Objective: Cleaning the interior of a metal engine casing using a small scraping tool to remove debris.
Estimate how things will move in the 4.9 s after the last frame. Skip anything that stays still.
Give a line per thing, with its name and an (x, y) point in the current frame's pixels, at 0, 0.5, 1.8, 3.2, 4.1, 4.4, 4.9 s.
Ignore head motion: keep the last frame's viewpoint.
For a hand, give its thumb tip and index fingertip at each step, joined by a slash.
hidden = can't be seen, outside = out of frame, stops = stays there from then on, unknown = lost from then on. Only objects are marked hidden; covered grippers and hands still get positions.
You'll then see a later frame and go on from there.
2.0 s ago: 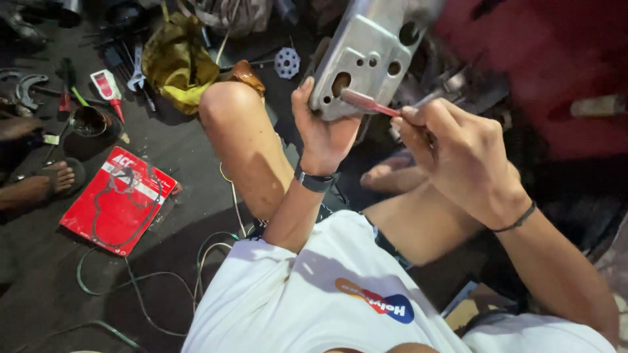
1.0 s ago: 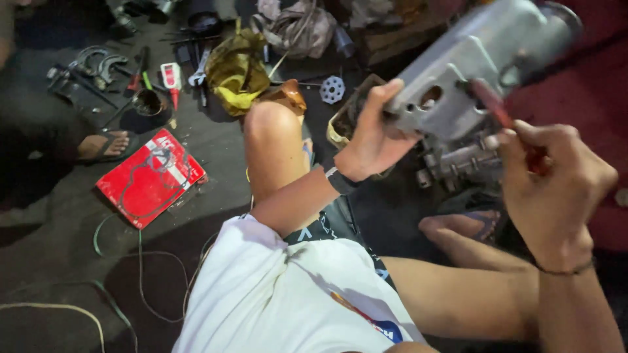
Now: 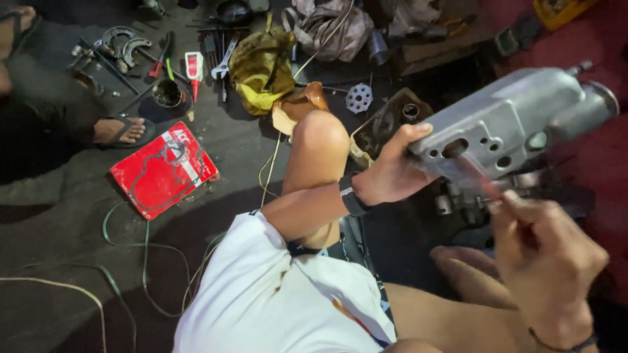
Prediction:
silver metal engine casing: (515, 123) (486, 129) (485, 134) (485, 135) (476, 126) (480, 123) (477, 120)
small red-handled brush: (494, 193) (471, 201) (502, 192) (474, 196) (470, 187) (469, 179) (451, 188)
left hand: (424, 129)/(455, 125) (398, 134)/(432, 129) (402, 132)/(411, 144) (408, 132)/(442, 137) (393, 129)/(440, 129) (394, 129)/(422, 127) (389, 129)/(420, 129)
right hand: (509, 203)/(519, 205) (485, 210)/(492, 205) (498, 202)/(507, 205) (485, 203)/(493, 205) (477, 198)/(485, 197) (474, 194)/(482, 195) (463, 199)/(470, 193)

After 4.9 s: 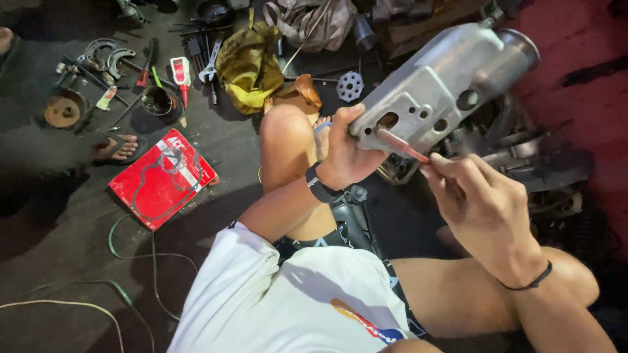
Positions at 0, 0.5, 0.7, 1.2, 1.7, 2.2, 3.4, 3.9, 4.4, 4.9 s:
silver metal engine casing: (442, 86) (446, 80) (448, 84) (454, 88) (455, 88) (449, 87) (424, 92) (427, 94) (461, 98) (477, 101)
small red-handled brush: (424, 159) (457, 130) (452, 139) (438, 160) (455, 149) (457, 145) (450, 140) (447, 140) (465, 168) (483, 165)
left hand: (357, 108)/(387, 104) (361, 103)/(391, 98) (362, 104)/(392, 97) (366, 104)/(402, 97) (366, 107)/(399, 100) (366, 104)/(395, 98) (346, 112)/(379, 102) (349, 115)/(384, 104) (375, 113)/(403, 110) (402, 105)/(408, 112)
right hand: (437, 168)/(442, 161) (463, 146)/(472, 144) (461, 154)/(468, 153) (454, 166)/(458, 166) (461, 161)/(471, 165) (461, 160)/(469, 165) (462, 153)/(465, 147) (454, 157)/(457, 151) (474, 179)/(480, 177) (489, 178)/(496, 178)

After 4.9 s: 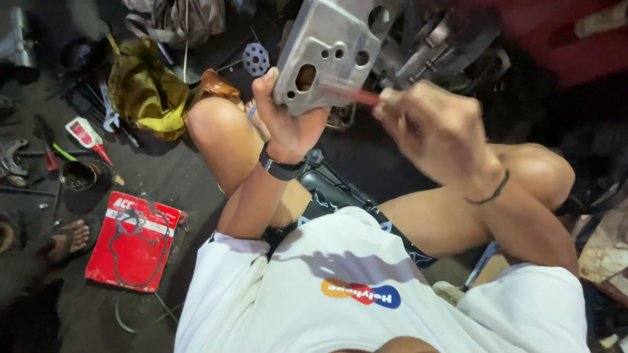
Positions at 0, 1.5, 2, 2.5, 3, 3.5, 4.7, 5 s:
silver metal engine casing: (339, 34) (338, 55) (356, 74) (349, 70) (315, 52) (337, 56) (316, 53) (313, 57)
small red-handled brush: (371, 99) (424, 45) (395, 53) (404, 52) (402, 43) (344, 113) (345, 103) (353, 94)
left hand: (272, 76)/(282, 81) (283, 84)/(310, 61) (323, 90)/(341, 80) (321, 95)/(325, 83) (263, 58)/(285, 46) (266, 78)/(292, 68) (268, 99)/(278, 76) (272, 106)/(273, 88)
right hand: (383, 108)/(387, 107) (405, 54)/(425, 41) (362, 102)/(391, 71) (382, 94)/(395, 51) (412, 63)/(400, 37) (372, 123)/(339, 101) (367, 122)/(336, 106) (372, 114)/(343, 101)

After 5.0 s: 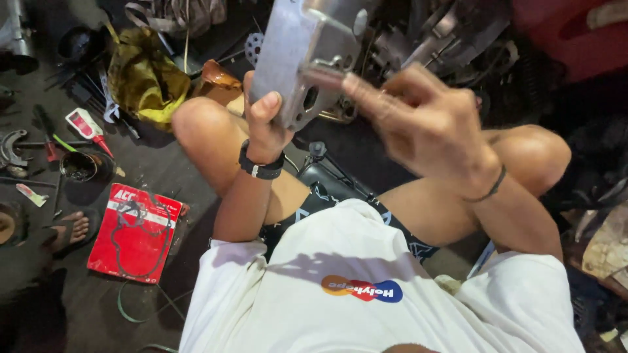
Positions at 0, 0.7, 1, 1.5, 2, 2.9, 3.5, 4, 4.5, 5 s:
silver metal engine casing: (312, 47) (326, 41) (322, 38) (303, 42) (314, 39) (296, 40) (285, 35) (298, 36) (296, 40) (279, 42)
small red-handled brush: (353, 85) (347, 117) (338, 121) (359, 79) (364, 72) (352, 59) (362, 45) (347, 93) (332, 117) (356, 65)
left hand: (269, 98)/(270, 79) (282, 95)/(284, 75) (270, 97)/(277, 66) (237, 85)/(264, 49) (244, 85)/(275, 49) (234, 75)/(251, 77) (218, 66)/(233, 73) (219, 68)/(235, 72) (215, 70)/(232, 78) (207, 68)/(225, 62)
right hand: (372, 106)/(343, 92) (368, 115)/(342, 103) (354, 117)/(328, 105) (383, 87)/(352, 69) (384, 91)/(353, 70) (371, 90)/(342, 58) (380, 80)/(343, 57) (365, 103)/(339, 91) (353, 116)/(329, 100) (368, 91)/(340, 73)

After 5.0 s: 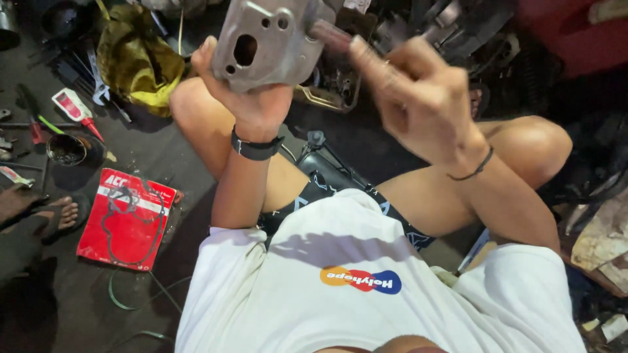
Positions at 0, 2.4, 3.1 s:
silver metal engine casing: (280, 24) (326, 42) (329, 46)
small red-handled brush: (361, 51) (390, 60) (386, 60)
left hand: (203, 49)/(223, 44) (254, 43)/(282, 34) (261, 50)/(293, 34)
right hand: (372, 79)/(345, 59) (352, 90)/(392, 60) (360, 74)/(399, 48)

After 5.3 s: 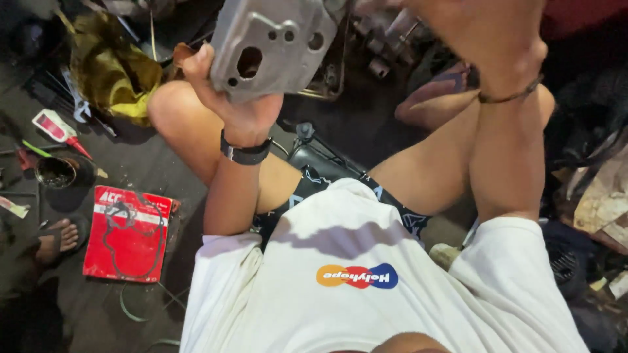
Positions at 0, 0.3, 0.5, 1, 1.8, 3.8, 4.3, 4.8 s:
silver metal engine casing: (280, 31) (272, 32) (312, 35) (344, 25) (345, 36) (324, 71) (340, 78) (343, 82)
small red-handled brush: hidden hidden (388, 39) (392, 17) hidden hidden hidden (409, 6)
left hand: (205, 53)/(206, 64) (257, 88)/(237, 60) (319, 92)/(307, 49) (362, 112)/(358, 71) (283, 41)/(334, 22) (270, 87)/(250, 57) (265, 73)/(323, 59) (263, 79)/(318, 61)

